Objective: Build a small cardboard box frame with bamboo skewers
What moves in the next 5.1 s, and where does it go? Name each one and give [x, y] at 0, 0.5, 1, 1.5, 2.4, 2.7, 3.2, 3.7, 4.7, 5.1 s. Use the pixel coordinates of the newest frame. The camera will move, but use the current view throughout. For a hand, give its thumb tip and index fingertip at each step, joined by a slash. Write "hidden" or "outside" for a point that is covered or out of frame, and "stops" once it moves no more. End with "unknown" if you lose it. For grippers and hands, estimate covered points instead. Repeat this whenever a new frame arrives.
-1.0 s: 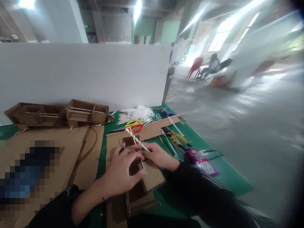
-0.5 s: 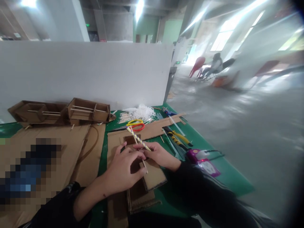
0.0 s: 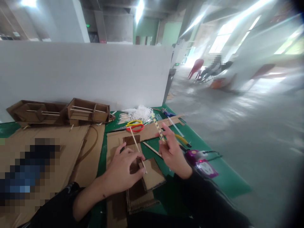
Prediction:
yellow patterned pencil: [159, 130] [182, 167] [187, 166] [189, 169] [187, 169] [188, 169] [186, 164] [196, 181] [168, 193] [167, 193]
small cardboard square: [153, 174] [152, 174] [151, 175] [149, 175] [149, 176] [149, 176] [148, 174] [146, 176] [142, 179] [142, 179]
right hand: [160, 142]/[157, 128] [189, 155]/[162, 160] [156, 153]/[154, 171] [149, 158]/[156, 176] [148, 159]/[158, 176] [148, 158]/[158, 175] [154, 153]/[157, 173] [164, 153]/[155, 173] [149, 170]/[149, 160] [149, 171]/[149, 160]

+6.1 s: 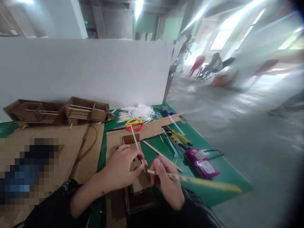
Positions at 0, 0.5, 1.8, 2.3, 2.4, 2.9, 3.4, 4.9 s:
thin bamboo skewer: [137, 147] [138, 148] [136, 139] [135, 130] [137, 133] [148, 136] [135, 154] [125, 158]
yellow patterned pencil: [191, 180] [185, 169] [204, 176] [182, 190] [181, 190] [181, 186] [200, 173] [193, 187]
small cardboard square: [141, 178] [142, 178] [139, 178] [142, 177] [142, 173] [146, 158] [156, 166] [149, 174]
left hand: [142, 164]/[144, 160] [142, 165]/[144, 160] [138, 158]/[141, 153] [129, 150]/[132, 151] [129, 150]/[131, 150] [130, 151]/[131, 147] [113, 146]/[116, 148] [104, 156]/[107, 155]
right hand: [155, 157]/[151, 171] [152, 156]/[154, 174] [164, 151]/[156, 161] [151, 171]/[148, 160] [152, 169]/[151, 159] [155, 161]/[159, 154] [164, 155]/[164, 152] [162, 153]/[159, 157]

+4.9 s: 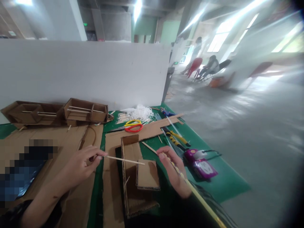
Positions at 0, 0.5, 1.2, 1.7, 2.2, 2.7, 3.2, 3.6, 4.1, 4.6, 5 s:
thin bamboo skewer: [123, 160] [124, 161] [122, 169] [122, 169] [121, 170] [121, 170] [121, 170] [121, 170] [121, 170] [119, 169] [118, 162]
yellow patterned pencil: [191, 187] [191, 171] [185, 166] [183, 167] [183, 166] [182, 166] [182, 166] [181, 167] [182, 167] [198, 177] [185, 177]
small cardboard square: [148, 175] [147, 176] [144, 176] [144, 176] [144, 176] [144, 176] [143, 176] [143, 176] [143, 176] [144, 177] [146, 181]
left hand: [102, 157]/[106, 157] [101, 159]/[104, 158] [96, 169]/[101, 166] [96, 169]/[101, 167] [95, 171]/[100, 168] [95, 172]/[99, 169] [95, 172]/[99, 168] [95, 171]/[99, 169] [95, 171]/[99, 169] [93, 170]/[97, 167] [90, 166]/[93, 162]
right hand: [160, 154]/[158, 157] [153, 150]/[151, 166] [150, 154]/[151, 172] [147, 154]/[151, 173] [147, 154]/[150, 172] [145, 155]/[150, 173] [145, 155]/[150, 173] [145, 155]/[149, 172] [146, 155]/[150, 173] [156, 152]/[151, 166] [147, 169]/[150, 169]

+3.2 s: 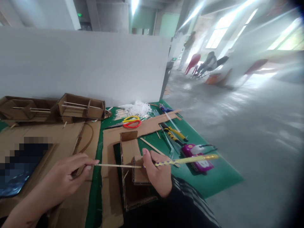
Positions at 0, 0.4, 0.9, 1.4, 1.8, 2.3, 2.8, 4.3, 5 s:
thin bamboo skewer: [119, 166] [119, 166] [119, 165] [118, 165] [116, 158] [115, 156] [117, 160] stops
yellow patterned pencil: [181, 161] [180, 161] [180, 161] [196, 171] [183, 171] [213, 195] [171, 186] [167, 184] [195, 169]
small cardboard square: [142, 171] [142, 171] [142, 171] [143, 172] [145, 176] [140, 171] [138, 172] [143, 161] [142, 161]
left hand: [92, 168]/[97, 165] [93, 168]/[97, 165] [92, 168]/[97, 165] [91, 167]/[94, 163] [87, 163]/[90, 159] [88, 162]/[91, 158] [90, 164]/[94, 161] [94, 167]/[99, 163] [93, 167]/[97, 164]
right hand: [144, 150]/[148, 168] [144, 150]/[148, 167] [144, 151]/[149, 168] [155, 147]/[149, 162] [146, 165]/[148, 165] [158, 177]/[164, 194] [146, 187]/[138, 157] [144, 176]/[147, 149] [147, 145]/[149, 160]

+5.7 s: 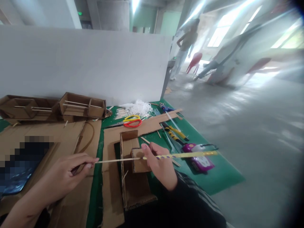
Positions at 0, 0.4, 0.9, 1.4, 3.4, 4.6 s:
thin bamboo skewer: [119, 160] [118, 160] [119, 160] [119, 160] [93, 155] [100, 158]
yellow patterned pencil: [181, 155] [179, 155] [179, 155] [179, 155] [178, 176] [156, 183]
small cardboard square: [142, 161] [142, 161] [142, 161] [142, 161] [143, 162] [145, 175]
left hand: [93, 165]/[97, 163] [92, 166]/[96, 162] [94, 166]/[98, 162] [94, 166]/[98, 162] [85, 174]/[87, 168] [145, 198]/[138, 165]
right hand: [143, 145]/[152, 159] [143, 145]/[153, 159] [144, 144]/[153, 159] [144, 145]/[153, 159] [167, 154]/[156, 143] [156, 140]/[156, 138]

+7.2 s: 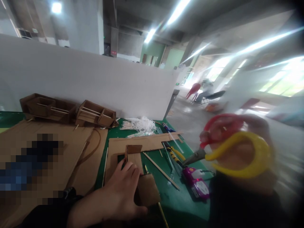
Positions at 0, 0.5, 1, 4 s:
scissors with red and yellow handles: hidden hidden [188, 167] [177, 172]

